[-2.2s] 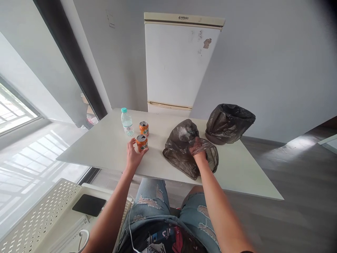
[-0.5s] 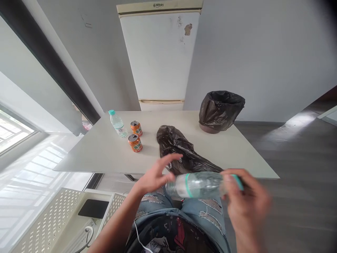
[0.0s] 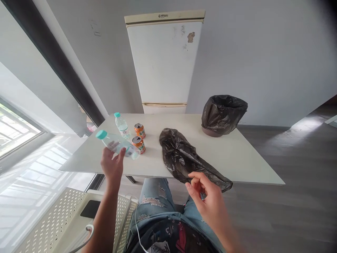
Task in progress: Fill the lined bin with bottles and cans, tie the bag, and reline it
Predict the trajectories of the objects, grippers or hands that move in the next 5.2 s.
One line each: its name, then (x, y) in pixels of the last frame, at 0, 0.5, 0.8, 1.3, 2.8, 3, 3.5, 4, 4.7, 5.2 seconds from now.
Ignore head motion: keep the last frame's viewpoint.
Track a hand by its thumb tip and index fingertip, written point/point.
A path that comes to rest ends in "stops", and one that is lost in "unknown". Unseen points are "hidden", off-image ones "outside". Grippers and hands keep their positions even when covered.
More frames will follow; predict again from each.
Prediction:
loose black garbage bag: (185, 159) (185, 159) (185, 159) (202, 171) (195, 167) (202, 165) (214, 177) (189, 162) (180, 149) (196, 153)
clear plastic bottle with teal cap: (118, 145) (118, 137) stops
left hand: (125, 144)/(117, 139) (124, 136)/(111, 131) (125, 139)/(107, 135) (180, 172)/(182, 168) (148, 158)/(146, 152) (152, 158)/(150, 148) (195, 192)/(197, 165) (163, 150)/(162, 143) (211, 151)/(210, 143) (182, 145)/(181, 137)
right hand: (189, 181)/(189, 176) (202, 175)/(205, 171) (213, 166)/(215, 158) (231, 163)/(218, 162) (222, 137)/(217, 140) (221, 137)/(219, 138) (183, 153)/(181, 153) (224, 131)/(223, 137) (217, 149)/(216, 154) (228, 150)/(228, 155)

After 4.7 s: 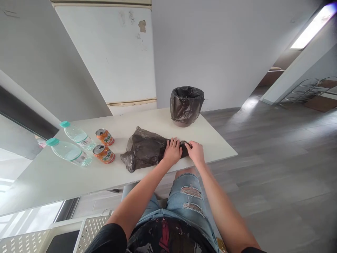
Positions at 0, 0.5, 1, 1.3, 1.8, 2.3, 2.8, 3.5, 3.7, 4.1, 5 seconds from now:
loose black garbage bag: (151, 149) (167, 148) (167, 148) (166, 149) (170, 147) (186, 146) (183, 146) (167, 146) stops
left hand: (182, 142)/(180, 135) (155, 143)/(153, 135) (139, 142)/(139, 135) (137, 141)/(138, 135) (136, 141)/(138, 137) (149, 149)/(152, 141) (162, 151)/(164, 142) (159, 150)/(162, 143) (159, 150)/(162, 143) (159, 151)/(162, 143) (158, 150)/(160, 140)
right hand: (187, 139)/(187, 143) (196, 137)/(197, 142) (199, 133)/(200, 137) (198, 136)/(199, 137) (205, 134)/(205, 133) (213, 136)/(211, 133) (195, 132)/(199, 124) (169, 142)/(169, 133) (168, 146)/(171, 136) stops

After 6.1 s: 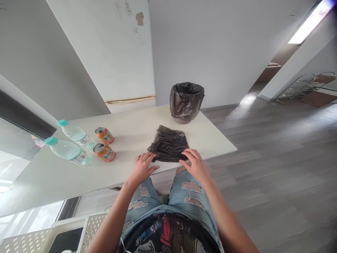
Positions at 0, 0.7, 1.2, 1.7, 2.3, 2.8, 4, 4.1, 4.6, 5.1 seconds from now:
loose black garbage bag: (169, 144) (169, 151) (168, 152) (166, 149) (168, 142) (162, 149) (160, 148) stops
left hand: (158, 160)/(157, 152) (154, 156)/(156, 156) (158, 133)/(157, 131) (174, 146)/(174, 136) (177, 147)/(179, 137) (167, 144)/(165, 135) (164, 134)/(165, 126) (167, 132)/(171, 126) (157, 134)/(158, 128) (136, 134)/(139, 128)
right hand: (182, 154)/(181, 147) (187, 160)/(183, 160) (184, 138)/(182, 142) (187, 144)/(183, 136) (180, 143)/(175, 135) (172, 142)/(168, 135) stops

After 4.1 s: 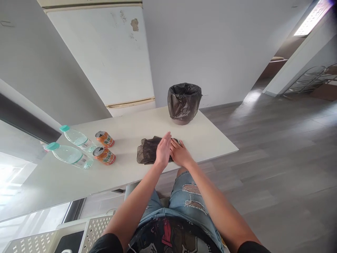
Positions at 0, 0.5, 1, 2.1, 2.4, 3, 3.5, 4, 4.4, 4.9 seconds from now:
loose black garbage bag: (157, 151) (159, 151) (157, 152) (157, 156) (157, 157) (160, 167) (157, 155) stops
left hand: (164, 135)/(169, 128) (155, 137)/(157, 131) (135, 138)/(138, 132) (159, 170)/(160, 159) (152, 173)/(158, 161) (141, 175)/(153, 164) (146, 154)/(144, 150) (157, 153)/(157, 142) stops
right hand: (171, 145)/(168, 137) (169, 145)/(167, 137) (169, 145)/(167, 136) (167, 168)/(162, 163) (178, 169)/(168, 154) (175, 163)/(166, 165) (168, 150)/(170, 144) (159, 151)/(155, 144) (159, 152)/(157, 143) unknown

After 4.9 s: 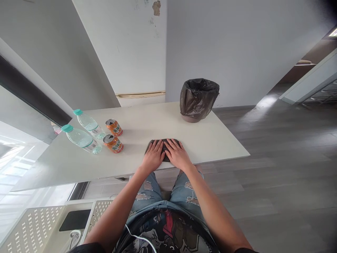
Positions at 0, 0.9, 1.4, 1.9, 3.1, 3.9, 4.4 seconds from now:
loose black garbage bag: (164, 150) (163, 150) (163, 150) (166, 149) (162, 160) (164, 151) (161, 151)
left hand: (165, 147)/(164, 137) (164, 148)/(165, 137) (164, 147)/(164, 135) (154, 139)/(158, 135) (146, 162)/(156, 159) (164, 153)/(167, 142) (163, 154)/(166, 144)

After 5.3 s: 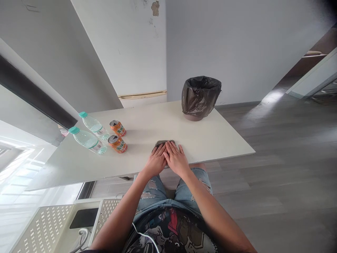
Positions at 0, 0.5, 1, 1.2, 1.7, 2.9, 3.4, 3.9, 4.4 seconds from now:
loose black garbage bag: (165, 151) (165, 150) (165, 151) (166, 151) (164, 152) (164, 150) (185, 143) (219, 140) (223, 143)
left hand: (166, 153)/(169, 141) (165, 149)/(165, 138) (163, 149)/(165, 138) (163, 149)/(165, 139) (163, 149)/(166, 139) (155, 143)/(156, 132) (151, 140)/(153, 132) (153, 141)/(158, 136) (154, 142)/(158, 140)
right hand: (165, 149)/(166, 138) (167, 149)/(166, 139) (168, 148)/(167, 137) (170, 147)/(169, 136) (166, 148)/(164, 138) (167, 148)/(166, 139) (190, 141)/(191, 133) (222, 140)/(221, 137) (205, 142)/(205, 142)

